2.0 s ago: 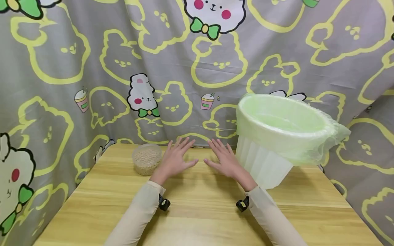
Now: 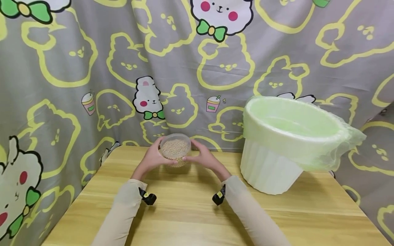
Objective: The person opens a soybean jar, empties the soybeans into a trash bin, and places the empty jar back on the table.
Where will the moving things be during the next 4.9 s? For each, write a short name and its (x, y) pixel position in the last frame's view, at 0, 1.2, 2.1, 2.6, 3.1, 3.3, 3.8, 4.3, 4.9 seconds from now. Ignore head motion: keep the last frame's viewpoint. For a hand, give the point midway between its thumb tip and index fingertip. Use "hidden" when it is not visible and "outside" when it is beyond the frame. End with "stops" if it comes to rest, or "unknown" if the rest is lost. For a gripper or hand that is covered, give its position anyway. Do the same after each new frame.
clear round plastic jar: (175, 152) (215, 138) (218, 142) (218, 140) (215, 146) (216, 143) (218, 145) (217, 147) (202, 140)
translucent round plastic lid: (175, 146) (216, 132) (219, 137) (219, 135) (218, 141) (218, 138) (221, 139) (221, 141) (223, 137)
yellow soybeans: (175, 151) (216, 137) (218, 141) (219, 139) (215, 144) (217, 141) (219, 143) (218, 146) (201, 138)
left hand: (173, 150) (213, 135) (215, 142) (215, 139) (214, 144) (216, 143) (217, 144) (217, 146) (202, 138)
right hand: (183, 149) (224, 135) (220, 139) (222, 135) (219, 139) (220, 138) (221, 139) (220, 141) (222, 138)

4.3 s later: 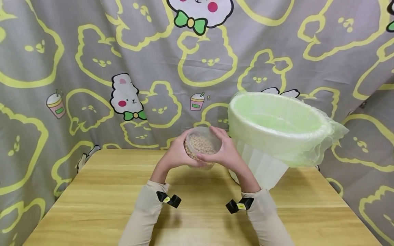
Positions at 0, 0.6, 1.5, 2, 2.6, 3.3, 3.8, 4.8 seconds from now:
clear round plastic jar: (200, 148) (184, 141) (164, 131) (166, 131) (167, 132) (169, 134) (171, 134) (202, 107)
translucent round plastic lid: (204, 142) (206, 138) (212, 170) (216, 188) (220, 194) stops
yellow soybeans: (200, 147) (182, 139) (164, 129) (166, 129) (167, 130) (168, 132) (170, 132) (202, 106)
left hand: (201, 147) (185, 139) (161, 127) (164, 128) (164, 128) (166, 130) (168, 131) (202, 101)
right hand: (204, 141) (206, 138) (212, 171) (216, 187) (218, 196) (217, 170) (253, 131) (266, 131)

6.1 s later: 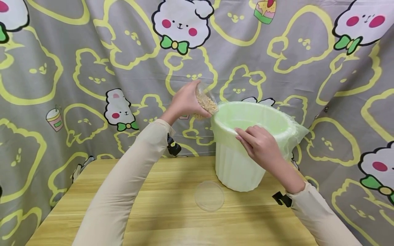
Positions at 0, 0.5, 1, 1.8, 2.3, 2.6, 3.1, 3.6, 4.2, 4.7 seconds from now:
clear round plastic jar: (203, 102) (206, 100) (207, 99) (208, 98) (211, 97) (212, 97) (216, 98) (219, 97) (220, 94) (224, 95)
yellow soybeans: (206, 105) (211, 106) (211, 106) (213, 106) (215, 106) (217, 107) (218, 107) (220, 106) (219, 104) (224, 109)

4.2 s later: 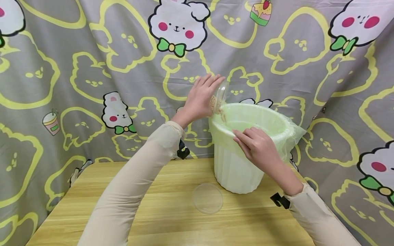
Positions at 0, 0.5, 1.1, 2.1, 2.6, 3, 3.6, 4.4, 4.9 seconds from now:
clear round plastic jar: (217, 96) (221, 96) (225, 95) (227, 96) (228, 96) (226, 96) (222, 95) (178, 124) (162, 156)
yellow soybeans: (217, 106) (221, 111) (224, 111) hidden hidden hidden hidden hidden hidden
left hand: (219, 94) (222, 91) (227, 88) unknown

